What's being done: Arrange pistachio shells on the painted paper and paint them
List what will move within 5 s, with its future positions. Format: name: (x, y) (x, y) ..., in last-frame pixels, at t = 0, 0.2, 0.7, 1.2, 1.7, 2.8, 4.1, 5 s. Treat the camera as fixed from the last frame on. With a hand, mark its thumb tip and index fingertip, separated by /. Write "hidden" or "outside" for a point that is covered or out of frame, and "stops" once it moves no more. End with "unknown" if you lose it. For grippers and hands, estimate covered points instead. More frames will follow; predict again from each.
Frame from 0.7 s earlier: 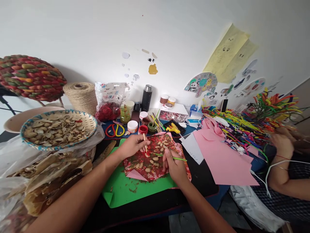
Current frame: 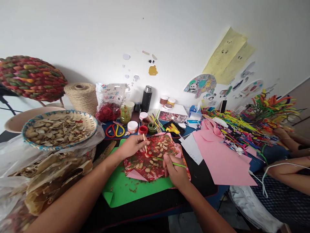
right hand: (165, 154)/(164, 169) (163, 155)/(162, 170) (164, 154)/(163, 169) (163, 156)/(162, 170) (166, 156)/(164, 168) (164, 154)/(162, 167) (158, 155)/(158, 169) (163, 154)/(162, 167)

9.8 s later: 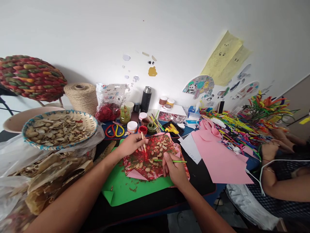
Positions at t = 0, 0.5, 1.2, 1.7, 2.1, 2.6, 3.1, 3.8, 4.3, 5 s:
wooden-handled paintbrush: (144, 143) (144, 152) (143, 145) (142, 145) (142, 145) (140, 142) stops
green paintbrush: (170, 161) (171, 161) (171, 161) (168, 159) (167, 159) (162, 156) (162, 160) (165, 158) (164, 158) (160, 158)
left hand: (151, 141)/(145, 144) (152, 155)/(144, 157) (150, 144)/(144, 146) (150, 144)/(144, 147) (150, 145)/(144, 147) (147, 142)/(142, 146) stops
right hand: (164, 152)/(163, 166) (166, 153)/(164, 166) (166, 152)/(163, 166) (164, 151)/(162, 164) (162, 151)/(160, 165) (159, 149)/(157, 162) (157, 152)/(157, 166) (161, 150)/(159, 163) (160, 150)/(158, 163) (154, 150)/(154, 163)

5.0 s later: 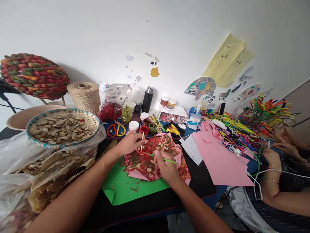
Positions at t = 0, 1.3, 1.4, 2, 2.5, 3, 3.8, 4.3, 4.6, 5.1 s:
green paintbrush: (162, 159) (162, 159) (161, 159) (163, 160) (160, 160) (160, 160) (159, 162) (156, 162) (158, 163) (151, 160)
right hand: (156, 150)/(155, 164) (157, 151)/(156, 164) (156, 151)/(155, 165) (158, 153)/(157, 166) (155, 152)/(154, 166) (155, 152)/(154, 166) (153, 154)/(152, 168) (150, 154)/(150, 169) (152, 155)/(151, 169) (146, 152)/(146, 167)

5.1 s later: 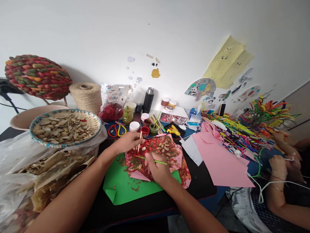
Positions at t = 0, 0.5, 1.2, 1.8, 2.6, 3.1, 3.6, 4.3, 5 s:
wooden-handled paintbrush: (139, 142) (139, 143) (139, 142) (144, 154) (141, 146) stops
green paintbrush: (152, 160) (159, 163) (162, 162) (169, 162) (163, 162) (160, 165) (160, 167) (161, 167) (154, 171)
left hand: (148, 142)/(141, 144) (148, 142)/(141, 144) (148, 142)/(142, 144) (152, 157)/(144, 160) (150, 146)/(144, 149) stops
right hand: (147, 152)/(146, 167) (154, 155)/(153, 170) (158, 154)/(157, 168) (165, 154)/(162, 167) (159, 154)/(157, 169) (155, 158)/(154, 173) (155, 159)/(157, 177) (155, 159)/(155, 175) (148, 163)/(149, 180)

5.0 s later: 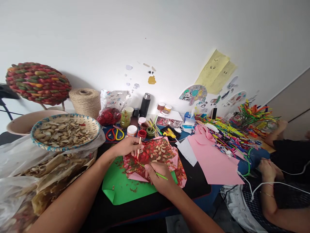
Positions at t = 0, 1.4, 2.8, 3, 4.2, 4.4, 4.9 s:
green paintbrush: (152, 171) (160, 171) (158, 169) (158, 171) (160, 168) (159, 168) (157, 166)
right hand: (146, 164)/(147, 180) (153, 162)/(155, 178) (153, 161)/(152, 176) (152, 163)/(153, 178) (154, 160)/(154, 175) (153, 160)/(153, 174) (152, 158)/(153, 173)

